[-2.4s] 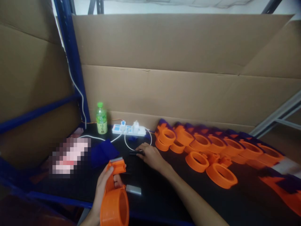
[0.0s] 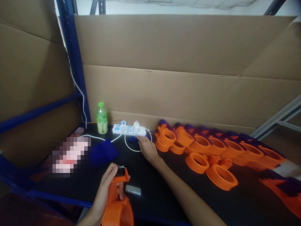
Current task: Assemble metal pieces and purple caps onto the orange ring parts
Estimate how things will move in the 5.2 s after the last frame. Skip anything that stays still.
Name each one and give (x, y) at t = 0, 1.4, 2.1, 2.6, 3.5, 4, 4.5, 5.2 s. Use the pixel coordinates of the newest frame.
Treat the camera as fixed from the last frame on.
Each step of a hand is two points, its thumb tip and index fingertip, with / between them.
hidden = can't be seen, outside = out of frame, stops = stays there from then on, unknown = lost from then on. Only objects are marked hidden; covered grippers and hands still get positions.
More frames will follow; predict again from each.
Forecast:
orange tape dispenser ring: (118, 201) (120, 197) (121, 201) (121, 200) (115, 201) (112, 202) (124, 179) (113, 195)
black plastic strip: (120, 171) (111, 165) (111, 167) (111, 167) hidden hidden hidden hidden
small purple cap: hidden (124, 159) (119, 165) (118, 166) (118, 168) (105, 167) (111, 168) (103, 164)
left hand: (119, 167)/(123, 172) (116, 166)/(117, 165) (117, 167)/(117, 169) (117, 167)/(117, 165) unknown
right hand: (140, 142)/(135, 136) (127, 161)/(123, 158) (124, 170)/(118, 163) (122, 175)/(119, 164) (122, 175)/(118, 170) (119, 177)/(117, 166) (121, 183)/(123, 159) (135, 160)/(132, 154)

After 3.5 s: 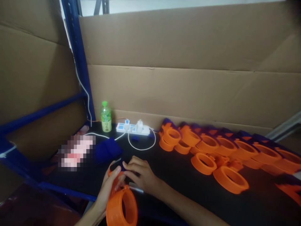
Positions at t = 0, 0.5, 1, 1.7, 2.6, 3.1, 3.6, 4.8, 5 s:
orange tape dispenser ring: (119, 197) (115, 198) (127, 177) (117, 191) (122, 193) (121, 191) (123, 192) (124, 189) (125, 183)
small purple cap: (122, 166) (109, 164) (114, 165) (107, 162) hidden hidden hidden (110, 164) (108, 163)
large purple cover: hidden hidden hidden hidden hidden (114, 145) (115, 143) (127, 160) (128, 160)
right hand: (126, 173)/(121, 167) (122, 174)/(121, 164) (124, 180)/(127, 157) (138, 158)/(135, 153) (132, 155)/(129, 155) (116, 142)/(119, 145) (118, 138)/(119, 138) (125, 164)/(121, 153) (126, 163)/(121, 152)

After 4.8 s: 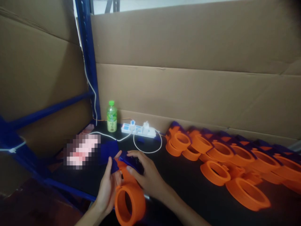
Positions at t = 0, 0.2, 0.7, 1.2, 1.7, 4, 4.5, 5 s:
orange tape dispenser ring: (128, 193) (130, 187) (130, 185) (131, 185) (129, 189) hidden hidden outside
small purple cap: (114, 166) (112, 165) (113, 163) (113, 165) (113, 180) hidden hidden hidden
large purple cover: (132, 163) (134, 163) (132, 166) (133, 168) (136, 182) hidden hidden outside
left hand: (115, 159)/(126, 155) (113, 159)/(119, 150) (118, 162)/(120, 151) (119, 162)/(118, 151) (121, 178)/(115, 159) (120, 165)/(122, 161) stops
right hand: (131, 167)/(127, 155) (132, 166)/(126, 154) (130, 170)/(125, 158) (129, 171)/(124, 159) (131, 167)/(130, 161) unknown

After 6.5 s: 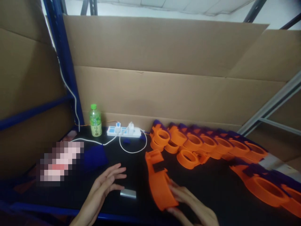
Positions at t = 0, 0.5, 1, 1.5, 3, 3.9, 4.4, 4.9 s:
orange tape dispenser ring: (160, 181) (105, 192) (101, 197) (100, 198) (110, 204) (109, 200) (117, 197) (117, 199)
metal blade: hidden hidden hidden (126, 189) (125, 173) (115, 165) (112, 162) (112, 162)
black plastic strip: hidden hidden hidden hidden hidden (127, 158) (122, 156) (115, 165)
left hand: (114, 172)/(119, 164) (99, 166)/(108, 171) (103, 165)/(111, 166) (103, 165)/(111, 166) (118, 175)/(121, 166) (113, 169)/(116, 165) stops
right hand: (166, 206)/(164, 191) (127, 199)/(122, 191) (128, 198)/(126, 193) (132, 191)/(132, 194) (124, 170)/(126, 172) (128, 164)/(122, 155) (125, 156)/(125, 149) (117, 167)/(121, 163)

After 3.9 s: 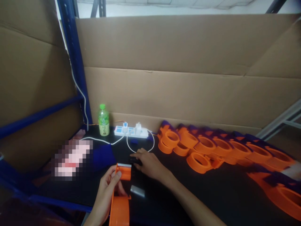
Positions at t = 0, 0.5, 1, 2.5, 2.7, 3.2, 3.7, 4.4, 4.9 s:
orange tape dispenser ring: (120, 200) (127, 197) (128, 200) (116, 204) (120, 204) (121, 202) (127, 194) (129, 201) (121, 205)
metal blade: (124, 165) (120, 162) (121, 162) (117, 163) (118, 164) (118, 164) (119, 160) (122, 162) (120, 163)
black plastic strip: (135, 158) (131, 157) (123, 165) (118, 167) (120, 168) (131, 157) (141, 153) (127, 165) (121, 167)
left hand: (122, 169)/(124, 166) (122, 168)/(124, 165) (123, 169)/(125, 166) (115, 165)/(119, 164) (117, 166)/(117, 163) (118, 166)/(120, 167) (122, 170)/(123, 159) (125, 169)/(126, 162) (122, 168)/(126, 167)
right hand: (136, 164)/(130, 156) (134, 157)/(133, 150) (126, 167)/(129, 163) (125, 172)/(122, 159) (123, 175)/(122, 164) (135, 157)/(135, 152) (137, 154)/(138, 146) (133, 167)/(125, 156) (127, 171)/(121, 166)

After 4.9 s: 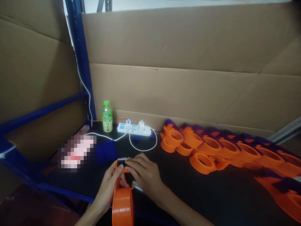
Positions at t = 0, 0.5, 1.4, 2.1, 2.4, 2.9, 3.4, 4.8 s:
metal blade: (123, 159) (121, 159) (116, 158) (117, 158) (117, 159) (118, 159) (119, 160) hidden
black plastic strip: (123, 163) (121, 163) (117, 163) (116, 163) (116, 163) (119, 162) hidden hidden
small purple cap: hidden hidden (141, 139) (125, 162) (125, 163) (124, 163) (123, 166) (112, 164)
right hand: (129, 167)/(124, 162) (124, 175)/(115, 161) (139, 141)/(136, 139) (129, 168)/(123, 157) (129, 168)/(123, 158) (130, 170)/(124, 161) (128, 176)/(123, 165) (124, 148)/(121, 146)

